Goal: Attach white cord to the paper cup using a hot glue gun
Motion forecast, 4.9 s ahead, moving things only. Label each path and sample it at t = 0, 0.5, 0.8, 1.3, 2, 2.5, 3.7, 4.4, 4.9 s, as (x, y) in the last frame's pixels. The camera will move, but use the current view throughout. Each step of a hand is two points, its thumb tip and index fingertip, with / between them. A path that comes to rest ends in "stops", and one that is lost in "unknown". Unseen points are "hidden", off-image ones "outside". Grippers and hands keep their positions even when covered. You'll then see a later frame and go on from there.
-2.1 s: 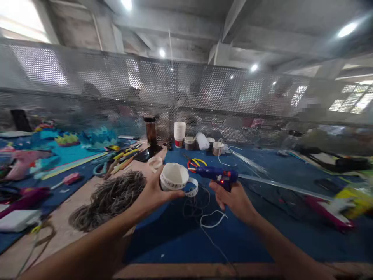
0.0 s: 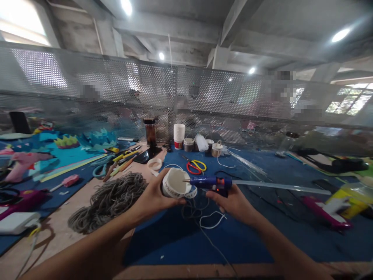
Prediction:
blue hot glue gun: (216, 184) (214, 174) (214, 176) (216, 180) (215, 176) (215, 178) (214, 176) (214, 176) (217, 180)
left hand: (185, 200)/(180, 174) (184, 205)/(181, 176) (184, 204)/(182, 175) (184, 205)/(182, 176) (184, 205)/(184, 177) (182, 205)/(186, 181) (180, 204)/(185, 183) (181, 205)/(185, 181) (182, 204)/(186, 180)
right hand: (207, 193)/(214, 200) (211, 181)/(209, 191) (210, 183)/(209, 194) (208, 189)/(219, 205) (209, 184)/(211, 194) (207, 187)/(213, 201) (209, 184)/(208, 192) (209, 184)/(207, 193) (206, 189)/(209, 199)

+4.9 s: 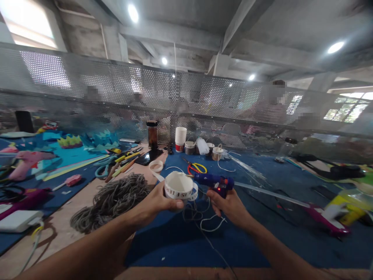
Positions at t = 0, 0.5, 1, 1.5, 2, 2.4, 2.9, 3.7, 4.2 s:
left hand: (185, 205)/(189, 182) (187, 208)/(187, 181) (188, 207)/(187, 180) (187, 207)/(187, 179) (186, 209)/(185, 180) (186, 210)/(187, 181) (186, 208)/(187, 181) (181, 216)/(191, 190) (184, 215)/(192, 188)
right hand: (208, 191)/(210, 201) (210, 196)/(212, 197) (211, 191)/(218, 201) (211, 193)/(217, 199) (212, 195)/(214, 193) (212, 195)/(215, 195) (210, 199)/(215, 198) (211, 189)/(212, 188) (212, 189)/(214, 192)

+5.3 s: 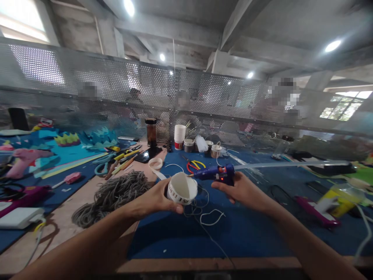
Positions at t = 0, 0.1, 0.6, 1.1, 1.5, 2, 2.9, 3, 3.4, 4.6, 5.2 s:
paper cup with printed ribbon trim: (181, 190) (181, 190) (181, 187) (180, 183) (179, 181) (179, 182) (181, 185) (180, 185) (181, 185) (180, 182) (183, 184)
blue hot glue gun: (221, 173) (220, 174) (220, 179) (226, 179) (221, 185) (220, 181) (217, 172) (217, 173) (219, 170) (215, 176) (213, 172)
left hand: (185, 213)/(192, 185) (186, 212)/(191, 182) (186, 208)/(187, 179) (186, 199)/(186, 173) (186, 195)/(182, 172) (188, 199)/(184, 172) (187, 205)/(190, 176) (187, 204)/(189, 176) (186, 205)/(188, 177) (186, 199)/(186, 175) (186, 201)/(189, 177)
right hand: (212, 185)/(215, 187) (213, 187)/(219, 192) (213, 191)/(216, 192) (217, 189)/(222, 197) (213, 196)/(216, 200) (212, 191)/(213, 191) (211, 183)/(210, 182) (211, 184)/(213, 186) (211, 182)/(214, 185) (210, 185)/(211, 185) (208, 182)/(208, 182)

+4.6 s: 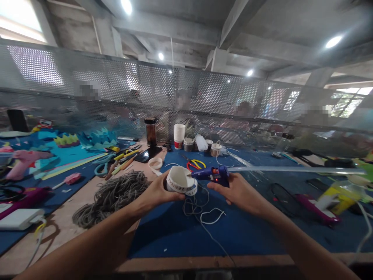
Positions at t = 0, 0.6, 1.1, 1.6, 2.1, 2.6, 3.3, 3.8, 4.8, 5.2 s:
paper cup with printed ribbon trim: (180, 181) (183, 184) (184, 190) (183, 185) (180, 182) (177, 175) (182, 174) stops
blue hot glue gun: (214, 175) (213, 170) (209, 171) (212, 175) (215, 179) (219, 165) (214, 173) (213, 176) (212, 175) (214, 169)
left hand: (186, 198)/(186, 174) (186, 200)/(189, 176) (186, 208)/(193, 189) (186, 203)/(189, 182) (187, 198)/(184, 175) (187, 187)/(183, 168) (191, 185)/(184, 165) (190, 186)/(182, 166) (191, 184)/(184, 167) (189, 179)/(185, 169)
right hand: (210, 184)/(210, 184) (208, 181)/(208, 180) (205, 180)/(213, 188) (209, 184)/(219, 191) (210, 187)/(217, 195) (210, 173)/(213, 185) (208, 179)/(212, 186) (207, 184)/(210, 185) (206, 183)/(213, 195) (208, 176)/(212, 187)

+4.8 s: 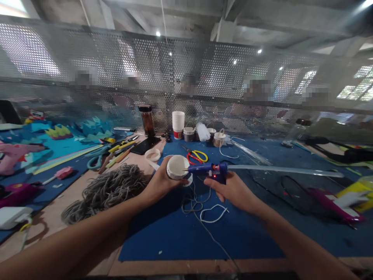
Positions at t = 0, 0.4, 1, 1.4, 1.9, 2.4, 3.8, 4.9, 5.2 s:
paper cup with printed ribbon trim: (178, 168) (178, 167) (180, 170) (182, 174) (182, 175) (182, 175) (181, 173) (184, 177) (185, 179)
left hand: (189, 180)/(181, 160) (186, 175)/(182, 162) (188, 182)/(181, 160) (190, 191)/(185, 163) (190, 191)/(184, 164) (191, 190)/(185, 164) (189, 188)/(185, 165) (187, 196)/(190, 167) (188, 198)/(190, 168)
right hand: (206, 181)/(215, 193) (208, 171)/(213, 184) (208, 173)/(214, 189) (208, 173)/(217, 191) stops

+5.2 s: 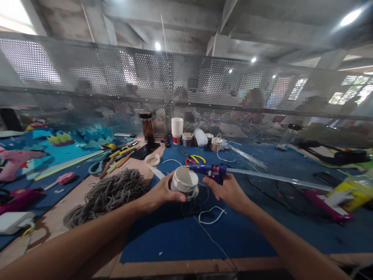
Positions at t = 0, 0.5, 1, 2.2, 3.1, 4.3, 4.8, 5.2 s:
paper cup with printed ribbon trim: (184, 181) (181, 177) (179, 179) (178, 178) (197, 178) (198, 183) stops
blue hot glue gun: (213, 171) (218, 159) (227, 157) (231, 161) (238, 175) stops
left hand: (187, 199)/(189, 171) (181, 185)/(187, 172) (179, 186)/(186, 173) (182, 188)/(170, 168) (200, 190)/(194, 167) (202, 197)/(198, 175) (200, 194)/(195, 172) (202, 197)/(197, 174)
right hand: (205, 179)/(212, 192) (214, 168)/(220, 179) (224, 161)/(224, 168) (231, 162)/(239, 166) (206, 163)/(199, 164) (205, 173)/(202, 172) stops

